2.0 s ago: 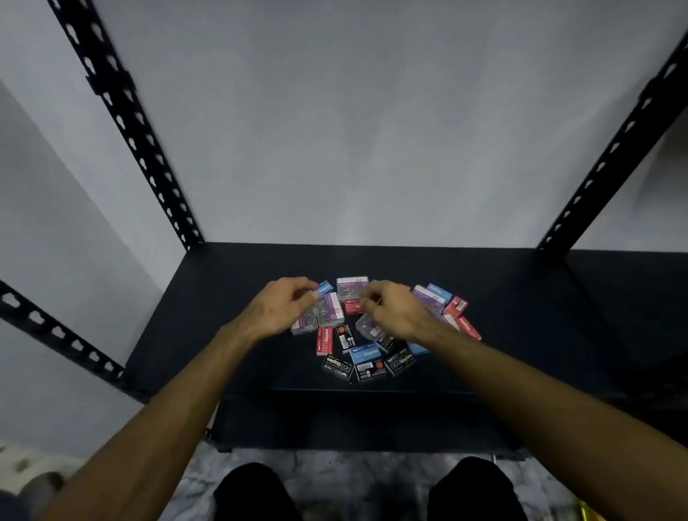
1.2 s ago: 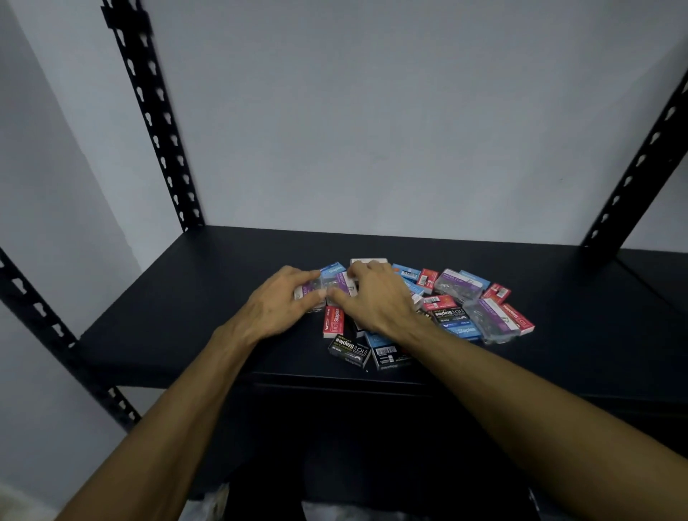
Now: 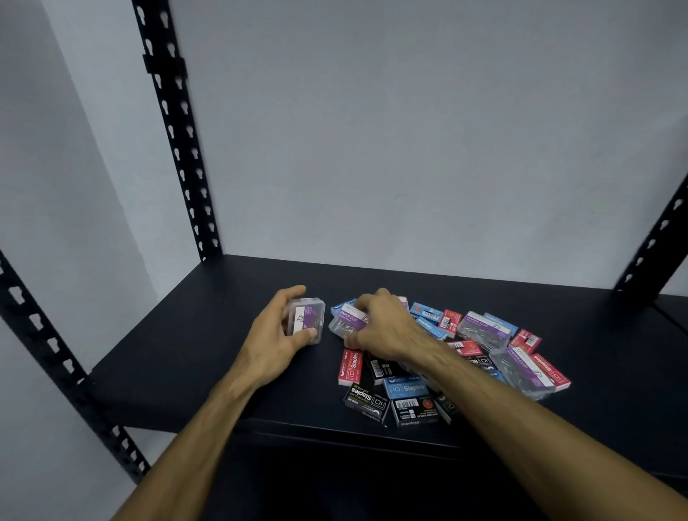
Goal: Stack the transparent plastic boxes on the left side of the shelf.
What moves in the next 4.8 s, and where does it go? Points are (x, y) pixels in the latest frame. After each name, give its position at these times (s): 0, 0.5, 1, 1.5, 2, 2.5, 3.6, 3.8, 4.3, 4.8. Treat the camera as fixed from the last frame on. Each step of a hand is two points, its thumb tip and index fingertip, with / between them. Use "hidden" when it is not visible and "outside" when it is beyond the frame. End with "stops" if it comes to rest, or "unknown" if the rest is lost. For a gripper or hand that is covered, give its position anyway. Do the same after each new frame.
clear paper clip box with purple label: (306, 319) (292, 328) (245, 299) (230, 298) stops
clear paper clip box with purple label: (349, 321) (349, 324) (312, 294) (287, 295) stops
left hand: (314, 334)/(304, 290) (292, 337)/(302, 303) (243, 308)/(259, 285) (229, 309)/(240, 284) (230, 309)/(240, 283) (232, 310)/(234, 275) (399, 309)/(392, 283) (395, 317)/(385, 286) (394, 320)/(391, 292) (393, 314)/(400, 288)
right hand: (345, 339)/(356, 310) (351, 328)/(348, 302) (321, 297)/(306, 274) (296, 297)/(279, 277) (290, 295)/(273, 276) (296, 293)/(294, 264) (482, 318)/(486, 309) (473, 329)/(486, 322) (475, 336)/(485, 314) (479, 334)/(484, 305)

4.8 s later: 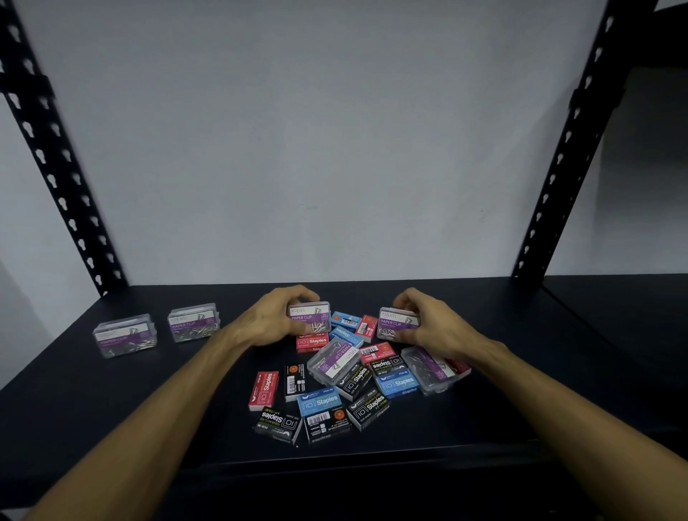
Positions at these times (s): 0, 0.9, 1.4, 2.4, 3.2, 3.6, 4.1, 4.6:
clear paper clip box with purple label: (310, 317) (301, 311) (213, 309) (113, 367) (114, 365) (116, 371) stops
clear paper clip box with purple label: (398, 323) (387, 311) (295, 306) (186, 349) stops
left hand: (310, 328)/(317, 300) (297, 319)/(304, 293) (212, 317)/(224, 288) (118, 378)/(130, 339) (114, 366)/(117, 330) (155, 311)/(160, 293) (318, 324)/(324, 312) (352, 357)/(336, 329)
right hand: (391, 336)/(394, 307) (386, 323)/(382, 304) (298, 317)/(290, 293) (189, 357)/(176, 334) (194, 352)/(188, 316) (240, 328)/(238, 300) (347, 321)/(345, 304) (419, 339)/(419, 328)

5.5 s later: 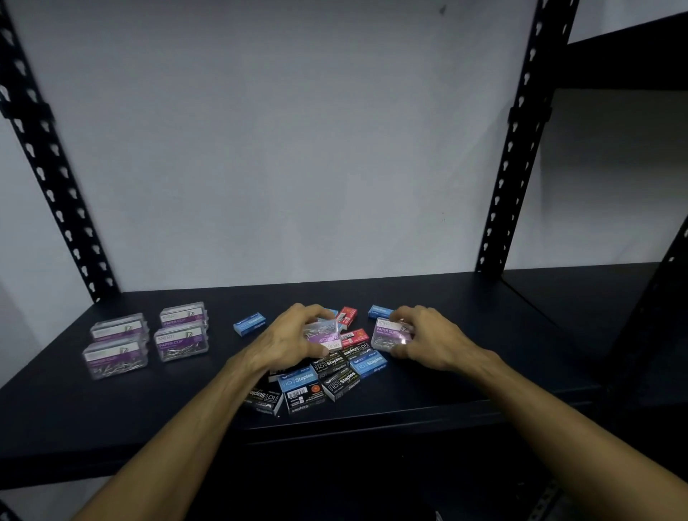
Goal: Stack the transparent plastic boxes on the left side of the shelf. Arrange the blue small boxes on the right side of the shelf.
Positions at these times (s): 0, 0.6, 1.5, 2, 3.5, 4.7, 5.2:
clear paper clip box with purple label: (323, 334) (318, 333) (319, 326) (324, 328) (142, 362) (90, 388) (84, 377)
clear paper clip box with purple label: (391, 335) (392, 332) (392, 331) (392, 331) (229, 341) (179, 368) (185, 370)
left hand: (327, 351)/(332, 315) (312, 345)/(317, 317) (320, 324)/(333, 299) (327, 332)/(342, 302) (148, 369)/(168, 335) (98, 396)/(115, 357) (124, 325)/(129, 308)
right hand: (389, 350)/(390, 316) (393, 341)/(391, 312) (392, 340)/(390, 312) (393, 341)/(391, 312) (232, 352)/(221, 323) (182, 378)/(170, 339) (217, 349)/(213, 322)

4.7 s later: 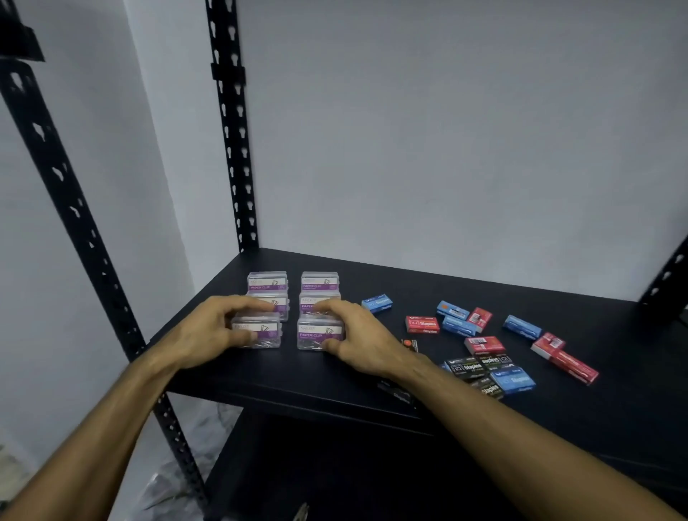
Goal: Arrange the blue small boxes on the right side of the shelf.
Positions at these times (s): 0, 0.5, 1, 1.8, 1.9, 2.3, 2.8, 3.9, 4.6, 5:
small blue staples box: (376, 304) (376, 304) (376, 304) (386, 301) (387, 301) (397, 299) (399, 300) (573, 307) (609, 336) (611, 335)
small blue staples box: (453, 310) (453, 310) (453, 310) (450, 304) (452, 303) (452, 302) (452, 302) (640, 322) (655, 342) (658, 342)
left hand: (256, 339)/(273, 308) (286, 281)/(293, 267) (386, 285)/(386, 271) (382, 307)/(386, 287) (383, 308)/(388, 289) (391, 304)/(401, 294) (393, 306)/(401, 296) (571, 314)/(577, 300) (604, 337)/(611, 330) (608, 334)/(604, 316)
right hand: (323, 342)/(315, 302) (360, 324)/(356, 295) (447, 298)/(445, 290) (455, 307)/(447, 302) (456, 307)/(447, 300) (459, 304)/(449, 293) (454, 304)/(448, 295) (659, 324)/(635, 314) (677, 342)/(651, 332) (670, 345)/(664, 315)

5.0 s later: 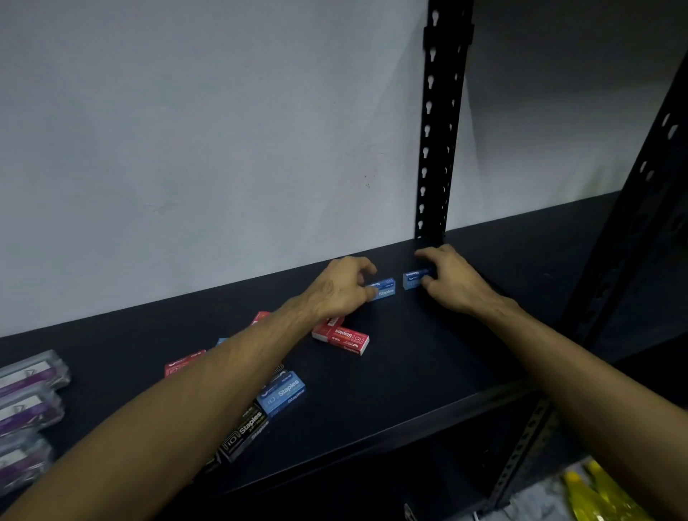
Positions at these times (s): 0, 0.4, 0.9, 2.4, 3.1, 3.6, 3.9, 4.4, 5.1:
small blue staples box: (233, 347) (233, 347) (233, 347) (231, 334) (227, 335) (225, 339) (226, 336) (289, 314) (386, 301)
small blue staples box: (300, 314) (300, 314) (300, 314) (297, 315) (292, 309) (290, 323) (286, 322) (330, 299) (418, 294)
left hand: (376, 289)/(374, 270) (313, 272)/(313, 263) (239, 318)/(243, 303) (234, 342)/(233, 322) (229, 342)/(228, 327) (226, 343)/(240, 325) (229, 337)/(242, 322) (290, 318)/(299, 301) (379, 306)/(386, 290)
right hand: (426, 276)/(418, 250) (386, 255)/(383, 237) (304, 303)/(303, 291) (301, 315)/(295, 310) (290, 318)/(291, 308) (289, 326)/(283, 314) (287, 323)/(279, 311) (337, 296)/(320, 287) (437, 293)/(415, 292)

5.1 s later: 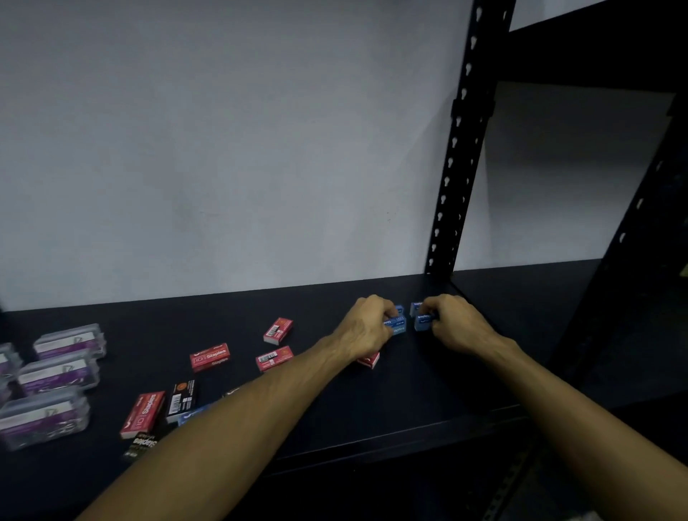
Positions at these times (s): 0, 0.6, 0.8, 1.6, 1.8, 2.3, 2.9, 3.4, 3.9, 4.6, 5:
small blue staples box: (192, 415) (192, 415) (192, 415) (192, 415) (192, 415) (208, 417) (216, 400) (220, 396) (326, 355) (408, 347) (412, 348)
small blue staples box: (293, 390) (293, 390) (293, 390) (293, 390) (293, 390) (292, 391) (294, 390) (293, 388) (373, 350) (447, 342) (443, 344)
left hand: (388, 329)/(395, 315) (394, 328)/(406, 321) (399, 329)/(404, 313) (282, 344)/(283, 332) (241, 381)/(245, 365) (219, 412)/(224, 405) (234, 396)/(244, 381) (224, 389)/(245, 376) (321, 354)/(337, 343) (401, 346)/(411, 329) (402, 347)/(413, 327)
right hand: (441, 324)/(421, 320) (446, 326)/(424, 322) (445, 326)/(424, 311) (326, 341)/(320, 329) (299, 378)/(288, 369) (299, 387)/(289, 377) (295, 397)/(293, 386) (294, 388)/(289, 385) (374, 352)/(374, 351) (448, 343)/(450, 343) (445, 344)/(444, 343)

